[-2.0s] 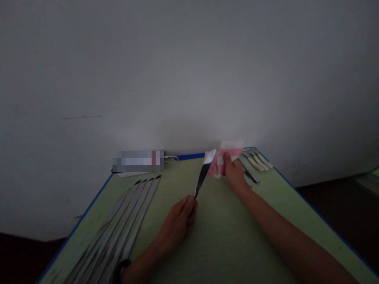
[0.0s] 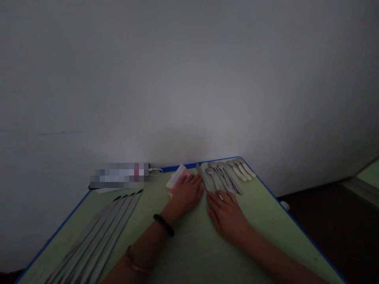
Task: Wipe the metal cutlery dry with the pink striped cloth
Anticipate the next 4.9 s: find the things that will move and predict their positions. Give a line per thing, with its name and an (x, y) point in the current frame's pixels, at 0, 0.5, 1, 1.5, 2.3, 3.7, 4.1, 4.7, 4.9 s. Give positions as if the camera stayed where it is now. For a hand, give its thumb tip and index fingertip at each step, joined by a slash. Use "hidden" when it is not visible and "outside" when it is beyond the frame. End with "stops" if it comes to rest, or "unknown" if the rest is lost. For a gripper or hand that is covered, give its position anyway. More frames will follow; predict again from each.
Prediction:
pink and white striped cloth: (178, 180) (178, 180) (178, 180) (178, 180) (178, 180) (178, 190) (178, 194) (174, 193) (176, 196)
metal table knife: (123, 227) (123, 227) (123, 227) (123, 227) (123, 227) (141, 240) (148, 233) (149, 233) (146, 234)
left hand: (203, 187)/(204, 178) (205, 188)/(205, 177) (205, 187)/(205, 177) (205, 188)/(205, 178) (196, 188)/(197, 178) (153, 226)/(152, 227) (154, 221)/(151, 225) (152, 230)/(149, 233) (149, 231)/(146, 234)
right hand: (209, 210)/(205, 198) (228, 184)/(228, 178) (226, 171)/(226, 171) (228, 170)/(227, 171) (207, 182)/(206, 177) (183, 200)/(183, 191) (180, 198)/(181, 195) (187, 187)/(185, 183) (190, 184)/(189, 181)

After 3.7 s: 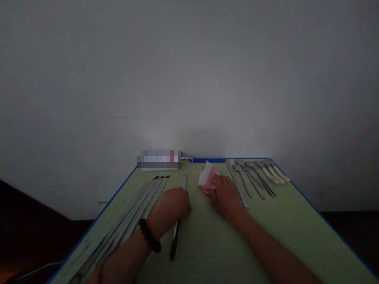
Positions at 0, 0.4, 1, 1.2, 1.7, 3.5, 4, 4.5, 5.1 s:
pink and white striped cloth: (208, 178) (209, 182) (206, 180) (207, 183) (209, 177) (215, 180) (213, 182) (225, 170) (218, 177)
metal table knife: (179, 213) (185, 209) (186, 208) (184, 209) (192, 194) (208, 199) (210, 199) (216, 198) (210, 196)
left hand: (187, 205)/(185, 206) (188, 200)/(184, 205) (187, 208)/(183, 210) (184, 208)/(180, 211) (193, 195)/(196, 199) (210, 218)/(214, 221) (208, 219)/(213, 223) (210, 219)/(217, 222) (207, 211)/(212, 212)
right hand: (213, 188)/(213, 180) (212, 185)/(212, 183) (220, 175)/(217, 173) (222, 174)/(220, 172) (221, 174)/(221, 170) (221, 177)/(218, 174) (215, 181)/(216, 183) (225, 171)/(225, 171) (226, 169)/(222, 169)

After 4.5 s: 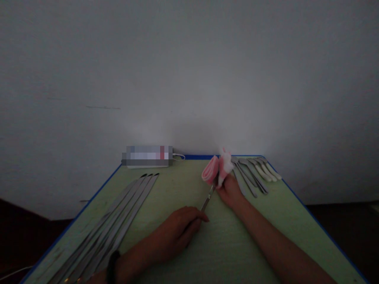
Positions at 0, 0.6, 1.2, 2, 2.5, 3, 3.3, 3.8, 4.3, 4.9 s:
pink and white striped cloth: (217, 168) (210, 176) (211, 171) (203, 177) (225, 171) (216, 174) (204, 180) (194, 187) (208, 177) (195, 182)
metal table knife: (207, 199) (200, 197) (204, 195) (204, 197) (215, 203) (214, 201) (208, 196) (204, 186) (207, 194) (200, 190)
left hand: (200, 221)/(207, 223) (197, 213)/(203, 213) (199, 212)/(204, 203) (199, 219)/(206, 199) (202, 252)/(206, 249) (211, 256)/(205, 239) (205, 230)/(202, 232) (197, 210)/(193, 226) (201, 223)/(192, 236) (193, 194)/(189, 216)
right hand: (218, 169)/(218, 169) (219, 168)/(214, 168) (213, 170)/(210, 171) (212, 170)/(205, 171) (224, 169)/(223, 172) (217, 170)/(215, 173) (210, 175)/(205, 181) (201, 180)/(197, 185) (215, 172)/(207, 179) (201, 182)/(196, 177)

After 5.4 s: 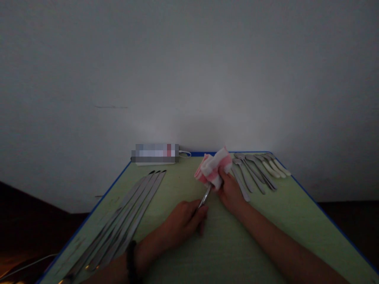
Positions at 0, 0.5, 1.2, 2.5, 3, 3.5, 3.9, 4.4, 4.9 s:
pink and white striped cloth: (213, 167) (231, 159) (226, 161) (226, 161) (206, 179) (205, 181) (204, 183) (212, 175) (200, 187)
metal table knife: (210, 189) (218, 182) (220, 184) (220, 180) (210, 184) (221, 180) (209, 187) (215, 189) (213, 184)
left hand: (208, 208)/(204, 223) (207, 205)/(208, 219) (208, 210)/(206, 218) (203, 199)/(207, 215) (202, 195)/(204, 212) (203, 201)/(206, 219) (201, 198)/(204, 215) (209, 211)/(207, 230) (204, 203)/(200, 223)
right hand: (221, 166)/(216, 170) (231, 160)/(229, 167) (235, 157)/(224, 163) (240, 156)/(224, 165) (216, 172)/(213, 189) unknown

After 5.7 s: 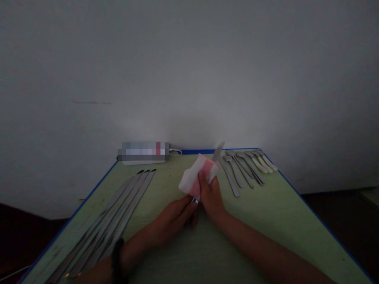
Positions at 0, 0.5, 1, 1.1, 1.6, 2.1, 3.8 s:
pink and white striped cloth: (198, 176) (200, 173) (203, 169) (203, 168) (214, 142) (227, 131) hidden
metal table knife: (204, 181) (208, 184) (211, 181) (206, 181) (209, 166) (212, 148) (209, 154)
left hand: (197, 203)/(195, 222) (200, 211)/(192, 226) (199, 211)/(194, 225) (198, 208)/(193, 223) (197, 195)/(199, 205) (189, 168)/(180, 184) (193, 171)/(195, 178)

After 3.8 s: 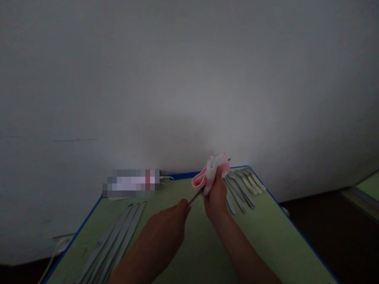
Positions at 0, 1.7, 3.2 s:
pink and white striped cloth: hidden (220, 170) (200, 174)
left hand: (186, 213)/(188, 217) (181, 219)/(172, 240) (190, 212)/(183, 226)

